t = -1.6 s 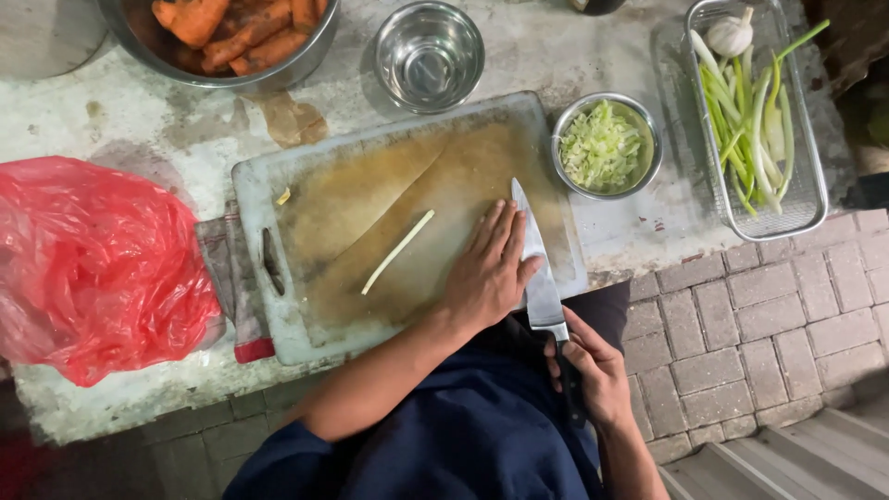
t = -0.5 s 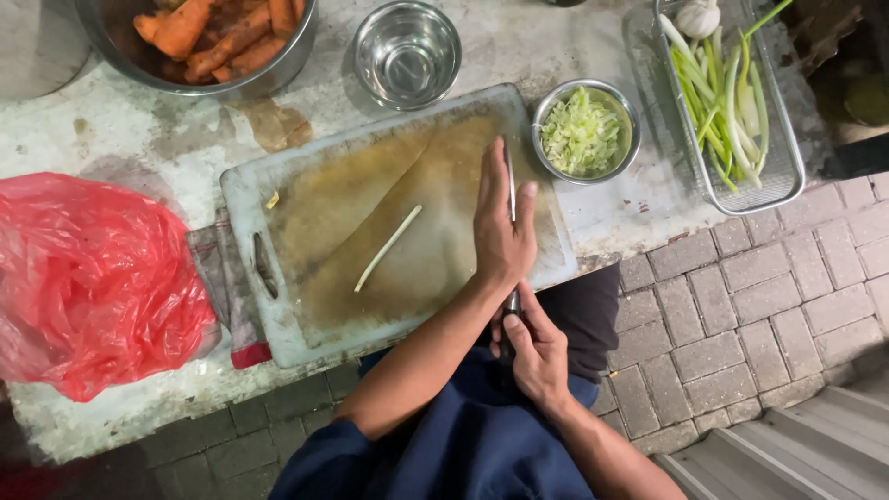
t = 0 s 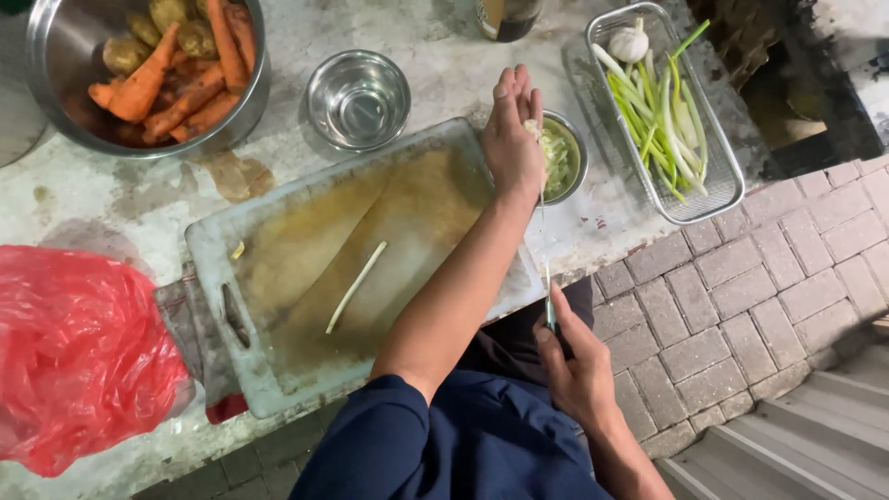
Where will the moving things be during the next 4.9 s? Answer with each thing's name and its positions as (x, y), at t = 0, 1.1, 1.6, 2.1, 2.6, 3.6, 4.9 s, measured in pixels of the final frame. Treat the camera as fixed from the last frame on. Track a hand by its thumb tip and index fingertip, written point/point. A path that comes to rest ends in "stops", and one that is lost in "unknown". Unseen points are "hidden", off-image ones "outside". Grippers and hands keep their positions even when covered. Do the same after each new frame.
chef's knife with black handle: (546, 261) (560, 270) (561, 259) (581, 256) (590, 271) (482, 313) (457, 280)
thin pale green onion stalk: (354, 286) (354, 286) (354, 286) (354, 286) (354, 286) (430, 264) hidden
left hand: (499, 89)/(512, 73) (467, 75)/(548, 20) (444, 81)/(538, 20) (526, 87)/(555, 62) (383, 200)/(349, 206) (413, 286)/(430, 271) (413, 291)/(436, 271)
right hand: (544, 332)/(554, 288) (564, 348)/(572, 303) (565, 335)/(573, 290) (575, 326)/(585, 286) (585, 360)/(599, 317) (532, 401)/(521, 351) (506, 354)/(484, 304)

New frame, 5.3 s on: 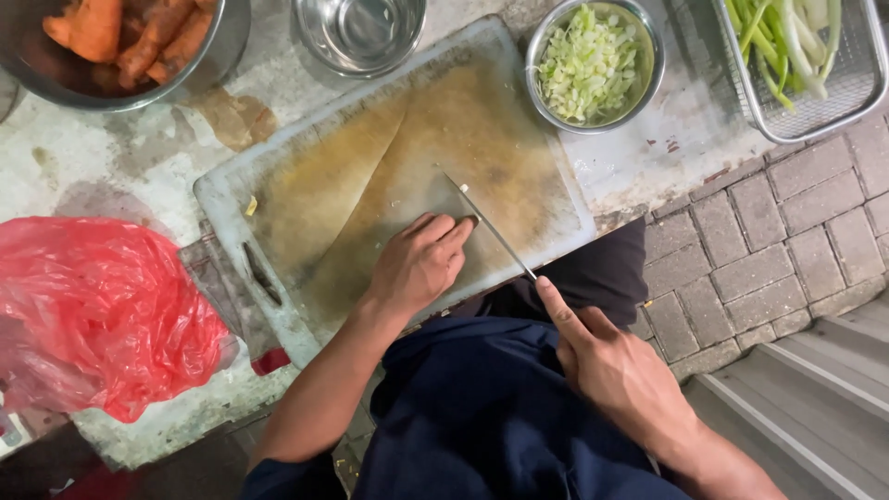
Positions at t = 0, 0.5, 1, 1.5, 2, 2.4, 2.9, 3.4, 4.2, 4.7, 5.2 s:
chef's knife with black handle: (507, 247) (490, 228) (473, 206) (483, 220) (462, 190) (469, 200) (470, 203) (468, 204) (465, 199) (461, 191) (471, 202)
left hand: (446, 240)/(468, 219) (450, 240)/(475, 219) (459, 245)/(474, 229) (456, 239)/(465, 234) (461, 244)/(455, 250) (453, 237)/(466, 228) (461, 243)/(462, 238) (461, 237)/(469, 228) (449, 227)/(463, 216) (445, 240)/(452, 231) (456, 226)/(463, 222)
right hand: (562, 345)/(545, 281) (541, 310)/(517, 253) (529, 291)/(504, 229) (534, 315)/(515, 252) (507, 263)/(483, 203) (517, 279)/(492, 216) (519, 275)/(492, 214) (515, 291)/(491, 227) (515, 282)/(491, 218) (513, 264)/(484, 206) (526, 286)/(497, 220)

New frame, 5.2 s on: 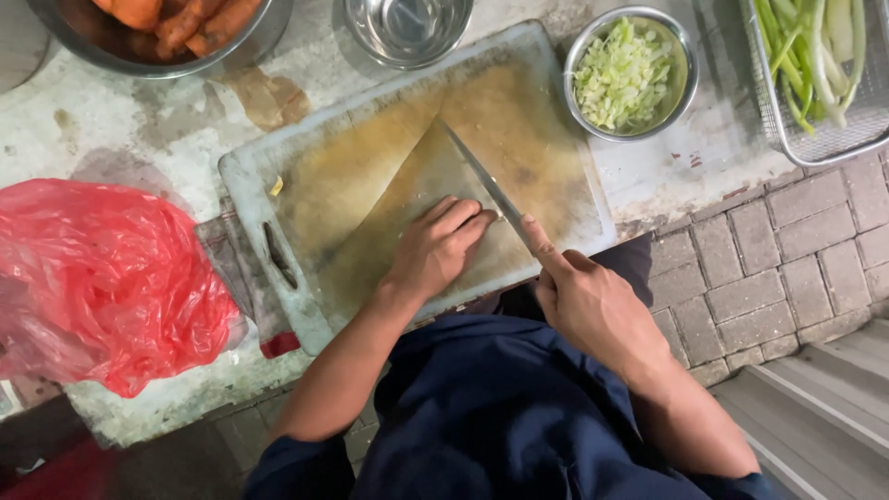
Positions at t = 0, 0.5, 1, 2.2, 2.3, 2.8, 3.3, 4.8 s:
chef's knife with black handle: (501, 199) (493, 197) (481, 174) (483, 184) (474, 167) (494, 200) (480, 175) (486, 187)
left hand: (484, 222)/(490, 219) (481, 217)/(487, 218) (474, 215)/(476, 220) (481, 213)/(474, 228) (483, 214)/(476, 227) (481, 213)/(485, 219) (483, 218)/(481, 227) (485, 219)/(476, 224)
right hand: (550, 285)/(526, 219) (536, 280)/(518, 215) (525, 254)/(501, 189) (523, 266)/(503, 198) (519, 251)/(496, 188) (537, 286)/(517, 220) (525, 258)/(501, 190) (530, 271)/(510, 205)

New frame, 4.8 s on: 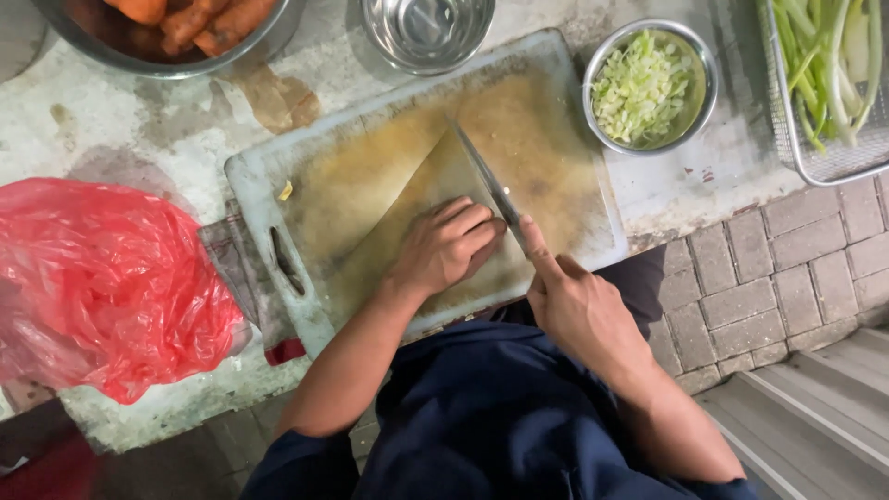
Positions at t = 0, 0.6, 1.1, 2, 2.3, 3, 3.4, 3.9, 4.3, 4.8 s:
chef's knife with black handle: (501, 199) (501, 204) (482, 172) (487, 175) (497, 193) (491, 187) (485, 175) (494, 193) (494, 189) (492, 186)
right hand: (544, 284)/(525, 217) (540, 293)/(528, 228) (526, 258)/(507, 189) (533, 259)/(512, 195) (547, 277)/(523, 209) (535, 269)/(515, 202) (529, 261)/(509, 196) (537, 277)/(517, 213) (539, 276)/(519, 205) (533, 269)/(514, 205)

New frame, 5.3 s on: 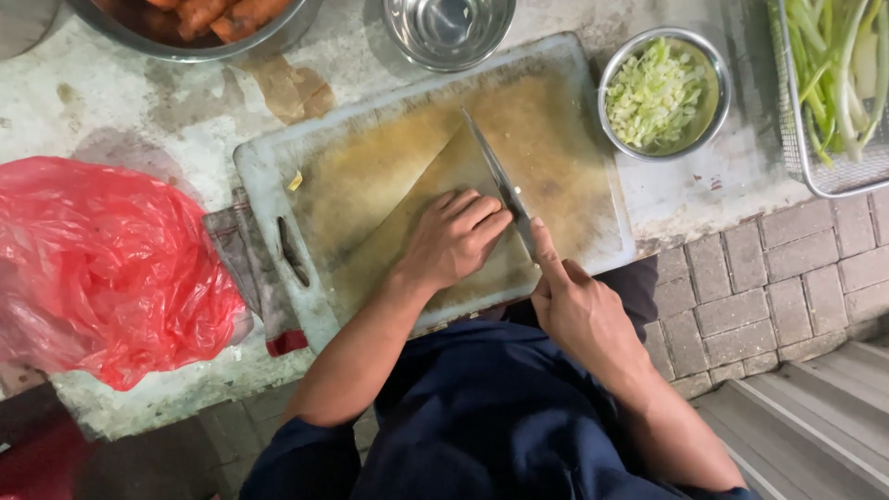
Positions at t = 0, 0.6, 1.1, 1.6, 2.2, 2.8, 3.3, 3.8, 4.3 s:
chef's knife with black handle: (514, 201) (514, 197) (499, 168) (515, 206) (507, 178) (508, 187) (504, 185) (502, 175) (513, 196)
left hand: (504, 220)/(507, 218) (508, 228)/(505, 226) (509, 233)/(497, 236) (498, 208)/(500, 206) (497, 223)/(486, 224) (505, 229)/(484, 235) (504, 225)/(491, 236) (499, 224)/(490, 226) (501, 225)/(490, 236)
right hand: (548, 289)/(536, 222) (557, 286)/(539, 214) (533, 254)/(520, 183) (549, 291)/(536, 223) (542, 265)/(529, 193) (546, 273)/(531, 201) (541, 271)/(527, 203) (539, 268)/(526, 196) (550, 281)/(536, 214)

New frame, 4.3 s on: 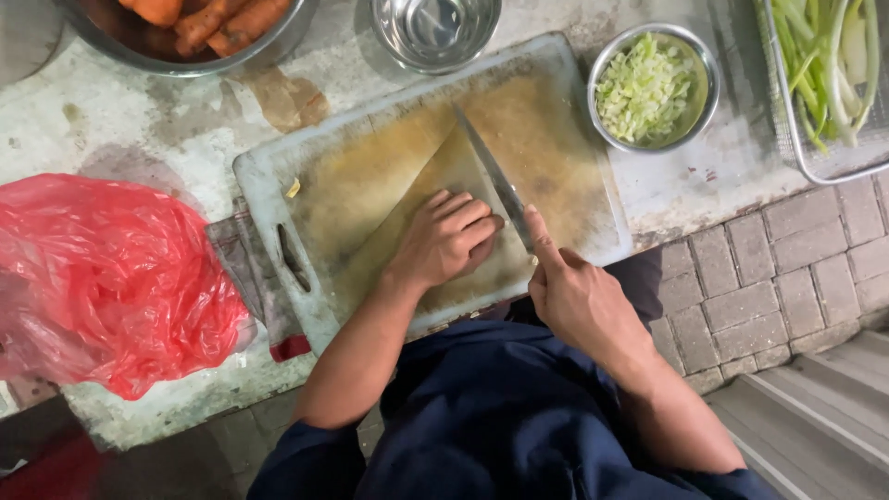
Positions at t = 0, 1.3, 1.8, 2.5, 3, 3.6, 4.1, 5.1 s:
chef's knife with black handle: (507, 194) (517, 246) (539, 285) (500, 215) (519, 240) (547, 283) (534, 246) (538, 256)
left hand: (495, 223)/(485, 235) (496, 234)/(496, 245) (500, 225)/(501, 234) (503, 231)/(497, 247) (503, 233)/(500, 247) (501, 228)/(500, 239) stops
right hand: (546, 277)/(531, 211) (555, 338)/(540, 279) (587, 371)/(575, 319) (547, 295)/(526, 243) (580, 317)/(547, 264) (606, 372)/(588, 314) (594, 323)/(566, 270) (591, 346)/(572, 285)

